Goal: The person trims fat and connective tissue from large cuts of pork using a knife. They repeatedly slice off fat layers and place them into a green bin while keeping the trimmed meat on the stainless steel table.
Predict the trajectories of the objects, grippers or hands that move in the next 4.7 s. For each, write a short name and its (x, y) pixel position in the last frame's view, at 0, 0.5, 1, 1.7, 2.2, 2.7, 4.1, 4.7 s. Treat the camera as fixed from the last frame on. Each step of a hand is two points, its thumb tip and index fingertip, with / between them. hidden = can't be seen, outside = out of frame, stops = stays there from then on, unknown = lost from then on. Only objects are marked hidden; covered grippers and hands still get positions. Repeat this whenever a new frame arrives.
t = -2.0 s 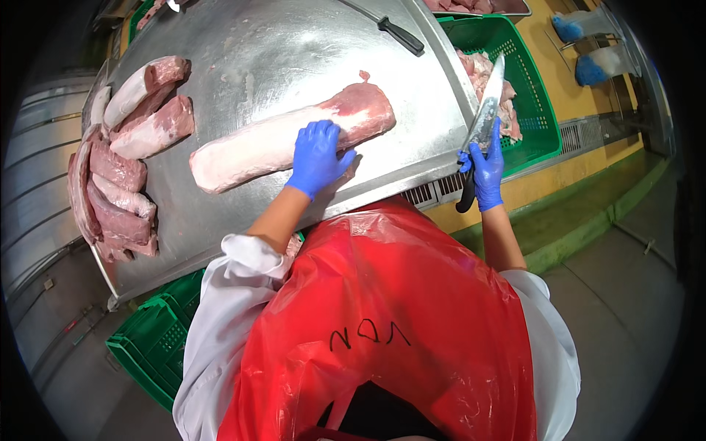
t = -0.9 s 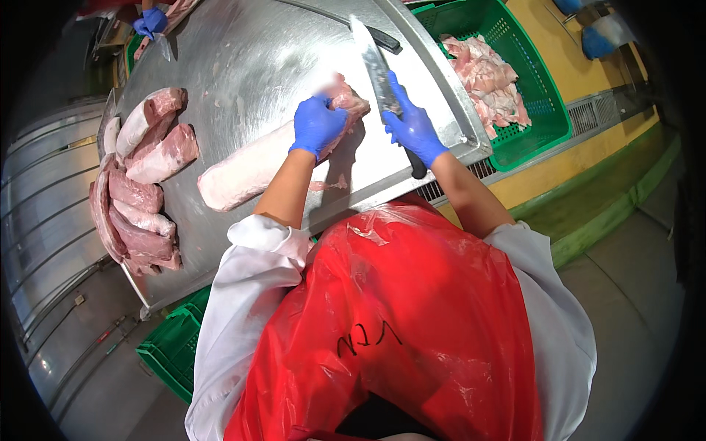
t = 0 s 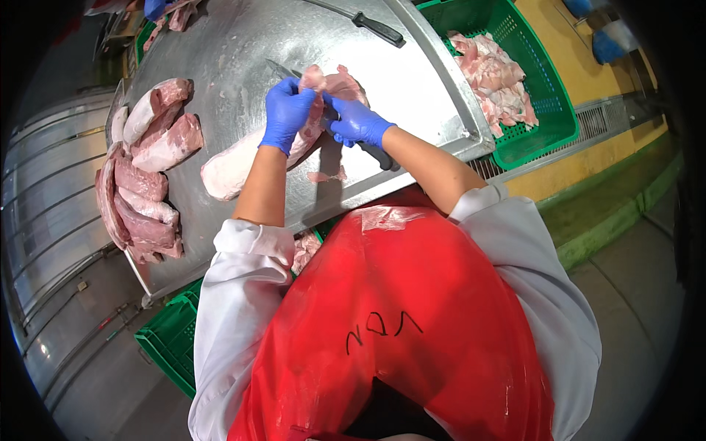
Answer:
large black-handled knife: (329, 114) (324, 169) (290, 156) (247, 165) (247, 213) (223, 236) (284, 219) (297, 182)
long pork loin: (287, 141) (278, 142) (268, 147) hidden hidden (272, 146) stops
long wide strip of pork fat: (312, 88) (276, 101) (247, 118) hidden hidden hidden (297, 178) (301, 180)
small pink pork trimming: hidden hidden hidden hidden hidden hidden (261, 230) (244, 268)
left hand: (312, 87)/(307, 93) (268, 89)/(270, 88) (223, 80)/(229, 86) unknown
right hand: (333, 127)/(321, 96) (334, 180)/(316, 145) (292, 164)/(280, 128) (251, 181)/(245, 155) (246, 212)/(233, 185) (233, 243)/(212, 224) (306, 207)/(274, 205) (317, 175)/(282, 177)

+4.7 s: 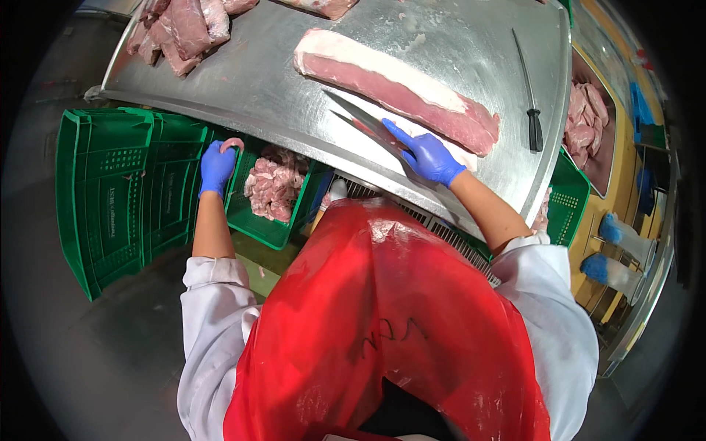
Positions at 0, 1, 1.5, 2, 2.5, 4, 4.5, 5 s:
large black-handled knife: (386, 137) (582, 201) (316, 53) (372, 48) (341, 86) (413, 99) (487, 157) (485, 133)
long pork loin: (399, 90) (399, 90) (386, 72) (386, 83) (382, 78) (390, 87) stops
long wide strip of pork fat: (392, 139) (556, 219) hidden hidden hidden hidden hidden hidden
long thin pink pork strip: hidden hidden hidden hidden (313, 83) (316, 79) (326, 100) (221, 170)
left hand: (233, 148)/(227, 151) (308, 69)/(300, 73) (273, 87)/(270, 90) (318, 71)/(313, 81) (306, 80)/(308, 82) (265, 59)/(262, 57) (219, 87)/(218, 85) (125, 205)/(127, 199)
right hand: (405, 150)/(382, 120) (573, 221)/(591, 199) (321, 60)/(311, 44) (375, 68)/(374, 31) (354, 86)/(326, 69) (424, 104)/(389, 92) (519, 173)/(488, 152) (483, 143)/(495, 111)

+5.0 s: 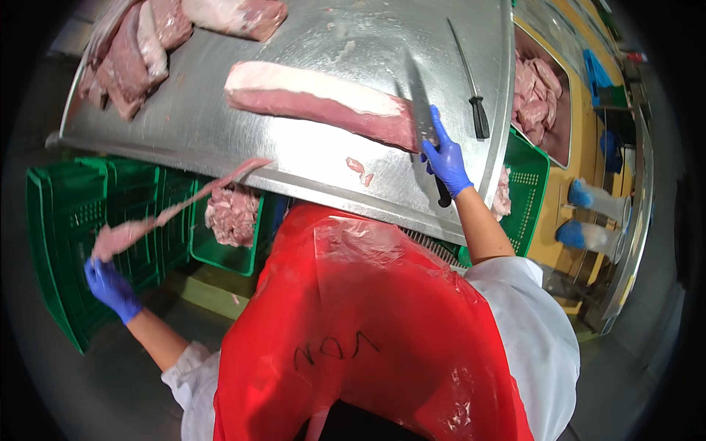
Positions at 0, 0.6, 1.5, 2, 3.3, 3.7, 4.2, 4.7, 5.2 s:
large black-handled knife: (426, 130) (409, 178) (455, 170) (449, 149) (399, 109) (383, 113) (361, 158) (337, 111) (299, 149)
long pork loin: (328, 103) (333, 109) (338, 121) (350, 116) (343, 107) (336, 112) (307, 104) stops
long pale strip of fat and membrane: hidden hidden hidden hidden (419, 87) (407, 74) (375, 64) (369, 56) (328, 53)
left hand: (95, 258)/(97, 252) (238, 84)/(228, 69) (366, 106)/(353, 96) (416, 102)/(408, 103) (419, 76)/(414, 82) (418, 54)/(416, 59) (393, 22)/(392, 23) (386, 1)/(389, 6) outside
right hand: (425, 141)/(433, 106) (411, 199)/(423, 165) (448, 177)/(474, 155) (439, 157)/(464, 140) (394, 122)/(402, 98) (381, 128)/(391, 98) (359, 162)/(368, 126) (338, 126)/(351, 94) (301, 155)/(317, 118)

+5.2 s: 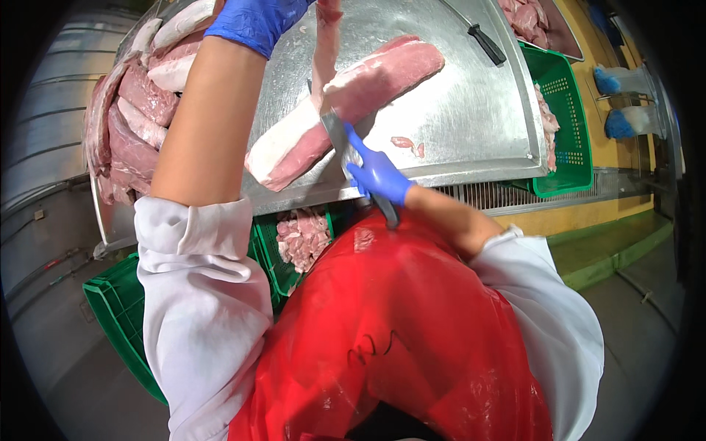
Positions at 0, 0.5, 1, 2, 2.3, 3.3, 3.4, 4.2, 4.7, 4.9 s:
large black-handled knife: (345, 149) (316, 123) (297, 172) (253, 204) (227, 199) (464, 151) (450, 154) (365, 149) (510, 143) (512, 154)
long pale strip of fat and membrane: (327, 44) (309, 45) (246, 67) (104, 83) outside (418, 98) (414, 99) (416, 104) (428, 96) (437, 94)
right hand: (350, 154)/(348, 112) (319, 139)/(320, 103) (299, 164)/(290, 133) (248, 211)/(240, 186) (232, 210)/(215, 188) (478, 168)/(471, 130) (468, 168)/(453, 133) (397, 154)/(358, 143) (513, 157)/(512, 123) (515, 165)/(523, 132)

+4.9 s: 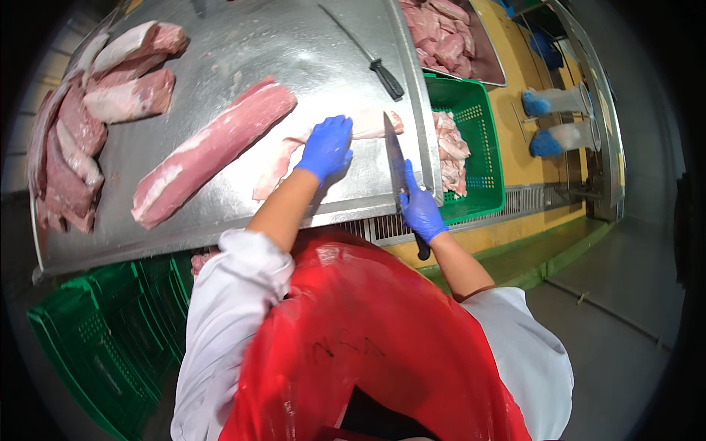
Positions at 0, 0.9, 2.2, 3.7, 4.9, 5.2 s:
large black-handled knife: (399, 182) (378, 162) (285, 135) (277, 188) (194, 197) (194, 218)
long pale strip of fat and membrane: (320, 131) (297, 108) hidden hidden hidden hidden
left hand: (343, 147)/(341, 131) (327, 64)/(326, 64) (164, 260)/(157, 258) (170, 193)/(159, 196) (171, 171)/(171, 178) (160, 169)/(157, 177)
right hand: (403, 193)/(412, 159) (384, 178)/(392, 144) (285, 153)/(289, 114) (291, 200)/(272, 169) (198, 213)/(192, 178) (200, 228)/(190, 194)

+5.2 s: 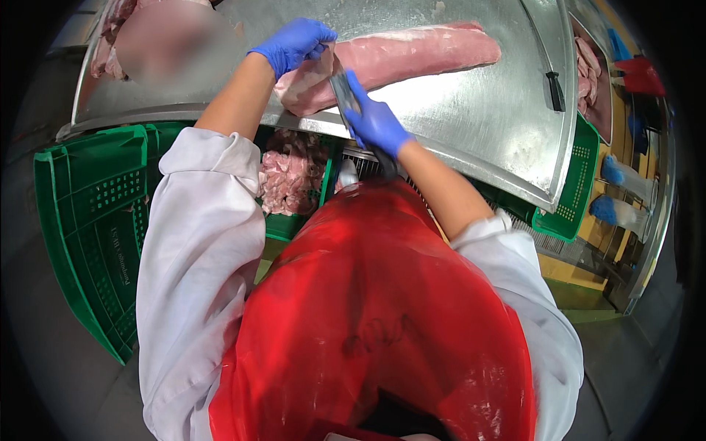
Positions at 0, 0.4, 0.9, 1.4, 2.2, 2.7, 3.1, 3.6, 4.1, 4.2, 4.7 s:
large black-handled knife: (347, 104) (316, 98) (277, 113) (345, 107) (520, 139) (494, 46) (478, 64) (454, 40) (439, 90) (420, 48) (403, 85)
long pork loin: (386, 61) (385, 59) (385, 58) (385, 58) (412, 60) (400, 61) (406, 64) (407, 57) (385, 57) stops
short strip of pork membrane: (324, 62) (302, 56) (236, 60) outside hidden hidden hidden hidden hidden hidden hidden
pink strip of connective tissue: hidden hidden hidden hidden hidden (465, 21) (475, 26) (470, 15) outside outside outside
left hand: (335, 33)/(329, 39) (295, 27)/(294, 30) (209, 33)/(205, 35) unknown
right hand: (350, 116)/(355, 77) (321, 111)/(325, 75) (273, 122)/(291, 86) (349, 123)/(354, 77) (514, 150)/(532, 131) (491, 54)/(510, 40) (480, 72)/(481, 48) (453, 51)/(454, 32) (440, 80)/(438, 49) (428, 64)/(425, 38) (406, 83)/(403, 48)

